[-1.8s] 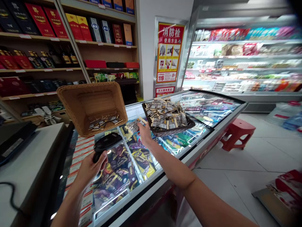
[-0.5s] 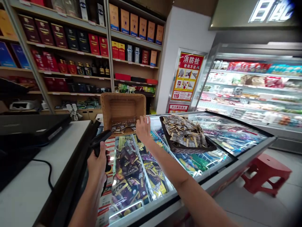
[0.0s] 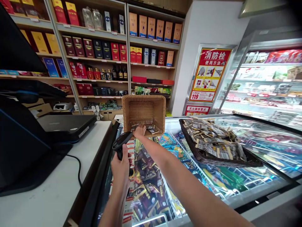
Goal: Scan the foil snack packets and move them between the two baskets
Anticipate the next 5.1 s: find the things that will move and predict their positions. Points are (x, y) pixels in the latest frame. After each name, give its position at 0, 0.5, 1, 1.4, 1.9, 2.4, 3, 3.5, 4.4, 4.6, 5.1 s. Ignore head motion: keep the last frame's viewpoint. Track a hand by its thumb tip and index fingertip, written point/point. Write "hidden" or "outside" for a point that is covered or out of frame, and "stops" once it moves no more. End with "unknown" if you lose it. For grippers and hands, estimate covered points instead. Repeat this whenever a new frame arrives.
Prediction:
black barcode scanner: (121, 141) (134, 140) (153, 144) (159, 148) (159, 147) (152, 144) (141, 141) (128, 141) (143, 141) (154, 144) (162, 150)
foil snack packet: (135, 129) (166, 139) (174, 142) (174, 142) (175, 140) (184, 131) hidden hidden hidden hidden hidden
foil snack packet: hidden hidden hidden hidden hidden hidden hidden (143, 129) (169, 142) (173, 141) (176, 141)
left hand: (128, 142)/(127, 153) (141, 142)/(135, 152) (156, 151)/(150, 161) (163, 158)/(155, 168) (162, 158)/(154, 167) (157, 151)/(149, 161) (146, 145)/(141, 154) (134, 143)/(133, 154) (150, 145)/(144, 155) (158, 152)/(150, 160) (168, 161)/(158, 167)
right hand: (134, 131)/(137, 127) (168, 133)/(170, 135) (181, 134)/(181, 139) (183, 135)/(182, 138) (183, 134)/(183, 139) (192, 132)/(194, 126) (194, 136)/(195, 131) (144, 130)/(145, 128) (173, 135)/(173, 137) (179, 135)/(178, 138) (183, 134)/(182, 137)

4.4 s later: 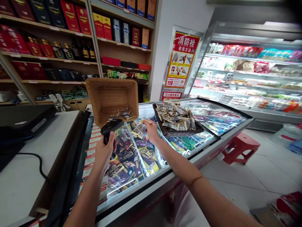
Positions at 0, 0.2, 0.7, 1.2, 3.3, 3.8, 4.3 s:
black barcode scanner: (111, 128) (123, 129) (130, 133) (128, 133) (96, 129) (119, 129) (129, 132)
foil snack packet: (140, 127) (144, 126) (146, 125) (146, 124) hidden hidden hidden
foil snack packet: hidden hidden hidden hidden (126, 122) (142, 126) (144, 125)
left hand: (117, 130)/(114, 140) (126, 135)/(120, 144) (135, 141)/(127, 148) (132, 138)/(125, 148) (102, 130)/(103, 140) (123, 133)/(119, 143) (133, 140)/(126, 147)
right hand: (143, 120)/(143, 122) (149, 119)/(149, 122) (152, 118)/(152, 121) (151, 118)/(150, 121) (127, 118)/(129, 118) (147, 119)/(147, 123) (152, 117)/(151, 120)

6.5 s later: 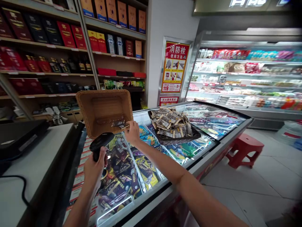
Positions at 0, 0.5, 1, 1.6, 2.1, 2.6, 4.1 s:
black barcode scanner: (101, 142) (100, 144) (105, 143) (117, 143) (121, 145) (122, 146) (108, 141)
foil snack packet: hidden (116, 125) (128, 131) (139, 135) (139, 134) (140, 132) (177, 113)
left hand: (107, 145)/(105, 156) (103, 148)/(104, 160) (110, 146)/(108, 158) (119, 150)/(116, 158) (124, 153)/(117, 164) (125, 153)/(119, 163) (112, 145)/(108, 157)
right hand: (126, 128)/(127, 123) (121, 126)/(120, 125) (133, 127)/(133, 126) (147, 130)/(148, 130) (147, 128)/(148, 129) (148, 128)/(149, 129) (177, 113)/(177, 112)

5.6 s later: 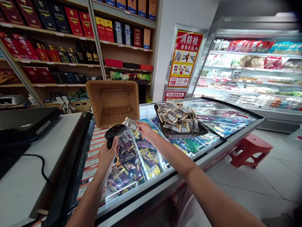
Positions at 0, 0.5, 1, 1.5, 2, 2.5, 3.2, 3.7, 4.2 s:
black barcode scanner: (115, 132) (119, 132) (125, 132) (123, 132) (132, 138) (132, 137) (127, 134) (118, 130) (118, 131)
foil snack packet: (131, 124) (137, 125) (145, 127) (144, 130) (149, 126) (149, 127) (149, 126) (178, 111) (193, 118)
left hand: (120, 135)/(116, 145) (124, 136)/(120, 147) (127, 139)/(123, 148) (125, 138)/(122, 148) (135, 144)/(128, 151) (135, 144)/(127, 151) (129, 141)/(123, 150) (122, 135)/(117, 147) (121, 135)/(116, 147)

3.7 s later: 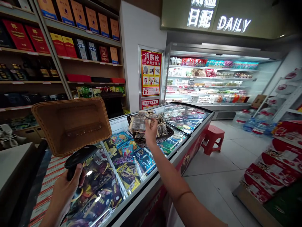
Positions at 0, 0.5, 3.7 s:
black barcode scanner: (80, 158) (80, 158) (19, 203)
tan wicker basket: (74, 125) (74, 125) (156, 78)
foil snack packet: (141, 124) (158, 126) hidden
right hand: (147, 120)/(149, 119) (159, 127)/(161, 128) (176, 91)/(178, 86)

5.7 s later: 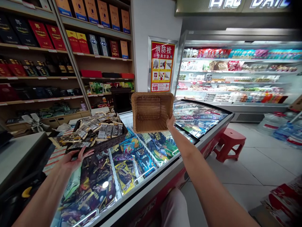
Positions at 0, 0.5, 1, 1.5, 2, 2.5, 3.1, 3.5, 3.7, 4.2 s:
black barcode scanner: (21, 188) (21, 188) (21, 188) (25, 192) (26, 185) (41, 171) (73, 143) (84, 156) (99, 155) (100, 156)
dark wicker basket: (92, 134) (94, 135) (98, 135) stops
foil snack packet: hidden hidden hidden hidden (107, 132) (109, 130) (119, 130) (133, 136) stops
left hand: (82, 151)/(82, 144) (82, 150)/(84, 144) (40, 173)/(33, 173) (30, 199)/(9, 212) (20, 205)/(8, 204) (38, 195)/(32, 188) (77, 155)/(75, 156) (87, 163)/(86, 169) (99, 166)/(92, 175) (98, 164)/(96, 174)
right hand: (169, 117)/(169, 114) (167, 117)/(168, 115) (166, 119)/(172, 117) (128, 132)/(129, 125) (104, 136)/(108, 128) (106, 138)/(109, 125) (113, 138)/(119, 128) (131, 126)/(133, 130) (135, 125)/(136, 130) (137, 125)/(137, 129)

